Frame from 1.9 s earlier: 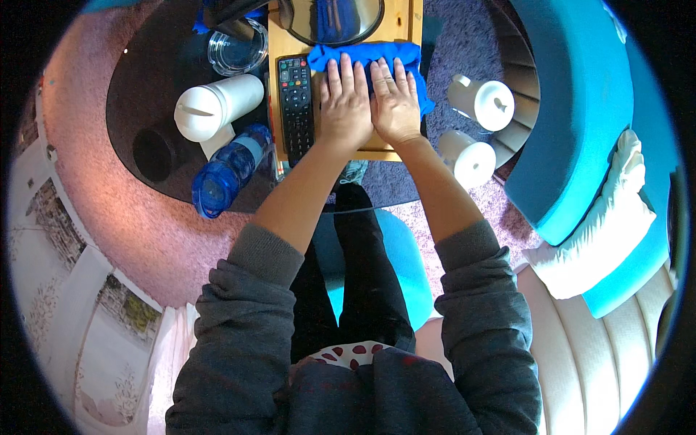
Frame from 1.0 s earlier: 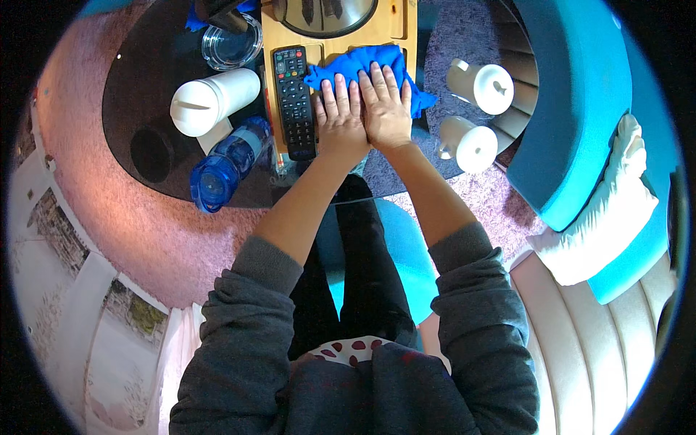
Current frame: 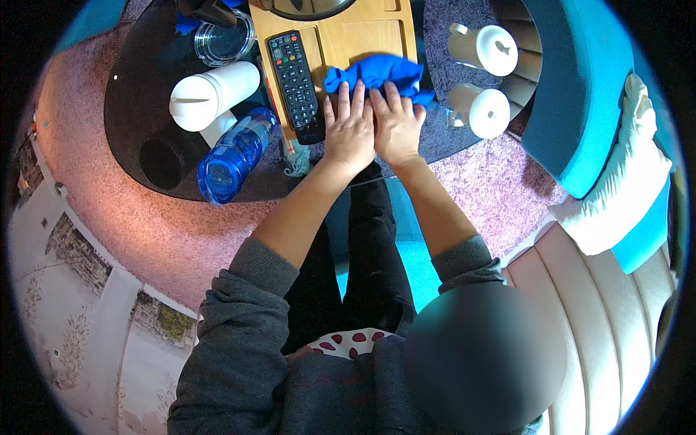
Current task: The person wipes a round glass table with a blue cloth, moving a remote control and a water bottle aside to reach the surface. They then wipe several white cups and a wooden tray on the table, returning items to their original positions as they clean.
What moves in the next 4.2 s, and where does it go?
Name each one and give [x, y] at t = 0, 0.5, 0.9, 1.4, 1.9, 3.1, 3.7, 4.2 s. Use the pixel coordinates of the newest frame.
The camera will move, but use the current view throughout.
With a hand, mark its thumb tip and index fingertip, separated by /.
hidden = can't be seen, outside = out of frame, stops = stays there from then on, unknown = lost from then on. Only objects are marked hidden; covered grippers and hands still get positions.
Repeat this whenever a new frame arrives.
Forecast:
blue cloth: [377, 76] [379, 100] [388, 91] [383, 86] [364, 38] [380, 85] [408, 112] [433, 148]
white mug lid: [489, 113] [489, 113] [489, 113] [489, 113] [489, 113] [489, 113] [495, 116] [477, 106]
left hand: [372, 130]/[368, 95] [376, 162]/[361, 125] [384, 149]/[375, 113] [380, 149]/[369, 110] [385, 102]/[357, 58] [370, 138]/[371, 107] [473, 129]/[486, 109] [461, 104]/[466, 92]
right hand: [374, 112]/[376, 92] [368, 141]/[367, 120] [380, 126]/[382, 105] [380, 119]/[386, 94] [367, 70]/[361, 45] [371, 117]/[372, 109] [419, 156]/[426, 145] [420, 170]/[423, 160]

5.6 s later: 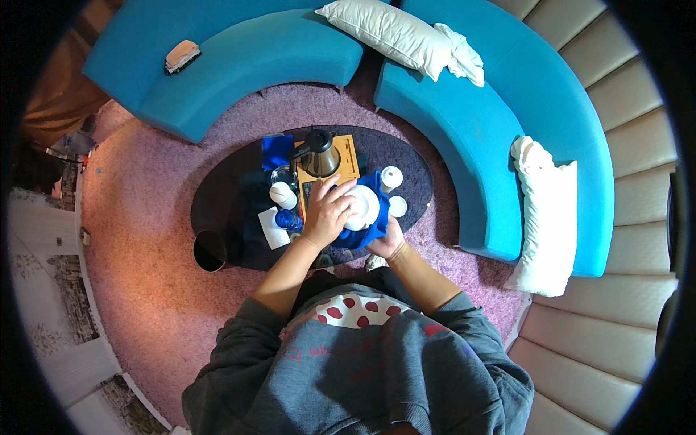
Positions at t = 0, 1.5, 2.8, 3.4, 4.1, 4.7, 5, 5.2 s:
white mug lid: [360, 207] [351, 220] [367, 216] [367, 214] [367, 213] [360, 220] [356, 223] [353, 226]
left hand: [353, 209]/[350, 201] [352, 228]/[356, 218] [357, 238]/[376, 198] [355, 243]/[370, 199] [365, 230]/[363, 214] [357, 232]/[362, 217] [354, 231]/[356, 213] [352, 231]/[350, 220]
right hand: [376, 202]/[356, 198] [364, 212]/[367, 206] [374, 219]/[381, 208] [376, 231]/[375, 217] [379, 227]/[383, 218] [376, 259]/[367, 247] [375, 258]/[372, 251] [388, 257]/[386, 253]

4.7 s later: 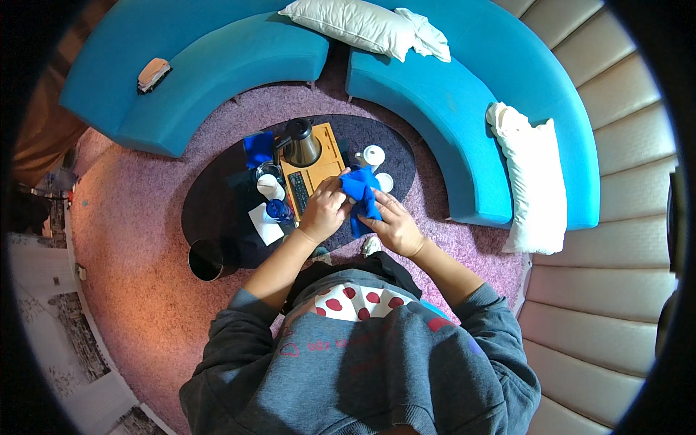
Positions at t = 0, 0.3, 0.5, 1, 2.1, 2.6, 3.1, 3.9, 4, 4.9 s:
blue cloth: [361, 192] [356, 189] [366, 198] [354, 187] [354, 191] [366, 198] [364, 216] [364, 223] [364, 224] [392, 209]
white mug lid: [350, 188] [347, 192] [345, 194] hidden [339, 190] [354, 197] [356, 212] [349, 224] stops
left hand: [349, 202]/[352, 185] [346, 201]/[346, 182] [345, 201]/[340, 190] [344, 204]/[341, 195] [340, 204]/[339, 198] [352, 212]/[354, 204] [354, 221]/[354, 215] [349, 231]/[347, 226] [348, 231]/[347, 225] [373, 200]/[367, 199]
right hand: [372, 224]/[362, 213] [371, 223]/[367, 216] [384, 222]/[381, 217] [372, 218]/[351, 196] [368, 215]/[352, 195] [375, 219]/[364, 198] [372, 232]/[362, 217] unknown

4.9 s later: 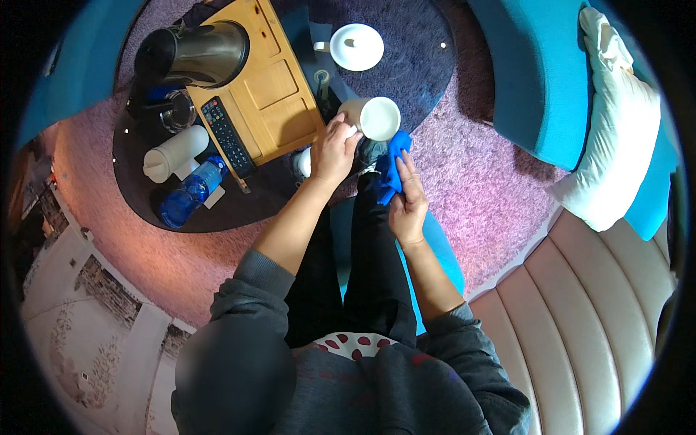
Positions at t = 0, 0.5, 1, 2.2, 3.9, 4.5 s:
blue cloth: [394, 163] [396, 163] [251, 212] [283, 296] [260, 258] outside
white mug: [373, 117] [346, 148] [176, 221] [289, 367] [174, 238] [290, 386]
left hand: [360, 133]/[349, 129] [313, 173]/[316, 174] [188, 244]/[210, 229] [249, 332]/[241, 325] [161, 259]/[198, 260] [235, 364]/[226, 367]
right hand: [399, 193]/[396, 157] [377, 171]/[391, 126] [253, 204]/[240, 127] [254, 279]/[232, 243] [300, 279]/[240, 293] [296, 408]/[243, 429]

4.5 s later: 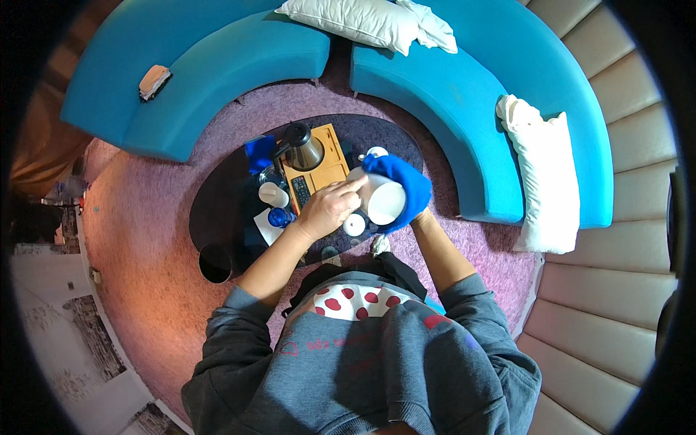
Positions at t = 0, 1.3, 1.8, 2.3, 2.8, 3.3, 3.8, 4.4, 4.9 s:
blue cloth: [408, 185] [377, 216] [378, 206] [362, 207] [364, 207] [378, 219] [371, 219] [368, 211] [367, 214]
white mug: [377, 197] [367, 221] [354, 188] [344, 186] stops
white mug lid: [353, 225] [353, 225] [353, 225] [353, 225] [353, 225] [354, 228] [356, 231] [346, 210] [345, 195]
left hand: [353, 202]/[348, 203] [348, 232]/[350, 230] [346, 217]/[344, 212] [340, 212]/[337, 210] [339, 211]/[336, 210] [355, 238]/[351, 230] [356, 235]/[354, 231] [345, 216]/[342, 212] [344, 199]/[342, 195]
right hand: [375, 224]/[375, 169] [359, 233]/[350, 219] [366, 192]/[360, 191] [352, 195]/[354, 191] [351, 206]/[353, 197] [365, 223]/[369, 210] [372, 215]/[370, 211] stops

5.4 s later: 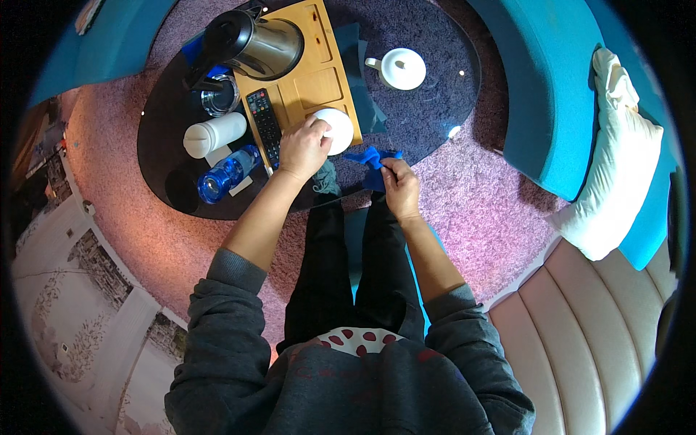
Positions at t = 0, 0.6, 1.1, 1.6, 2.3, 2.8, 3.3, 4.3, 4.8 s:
blue cloth: [373, 164] [381, 158] [396, 150] [456, 105] [425, 127] [433, 280] [338, 230] [347, 251] [363, 322]
white mug lid: [332, 130] [347, 123] [323, 125] [323, 125] [323, 125] [323, 125] hidden hidden hidden
white mug lid: [403, 69] [403, 69] [406, 70] [415, 110] [384, 177] [391, 314] [303, 298] [277, 262] [319, 346]
left hand: [328, 139]/[326, 131] [360, 122]/[356, 110] [404, 73]/[399, 63] [403, 114]/[404, 102] [380, 165]/[385, 144] [374, 284]/[380, 277] [298, 246]/[287, 231] [296, 244]/[284, 221] [317, 305]/[314, 305]
right hand: [384, 169]/[383, 163] [392, 164]/[392, 159] [408, 156]/[408, 151] [449, 132]/[451, 123] [418, 183]/[416, 169] [362, 217]/[353, 219] [354, 282]/[344, 282] [350, 288]/[348, 292] [360, 284]/[362, 278]

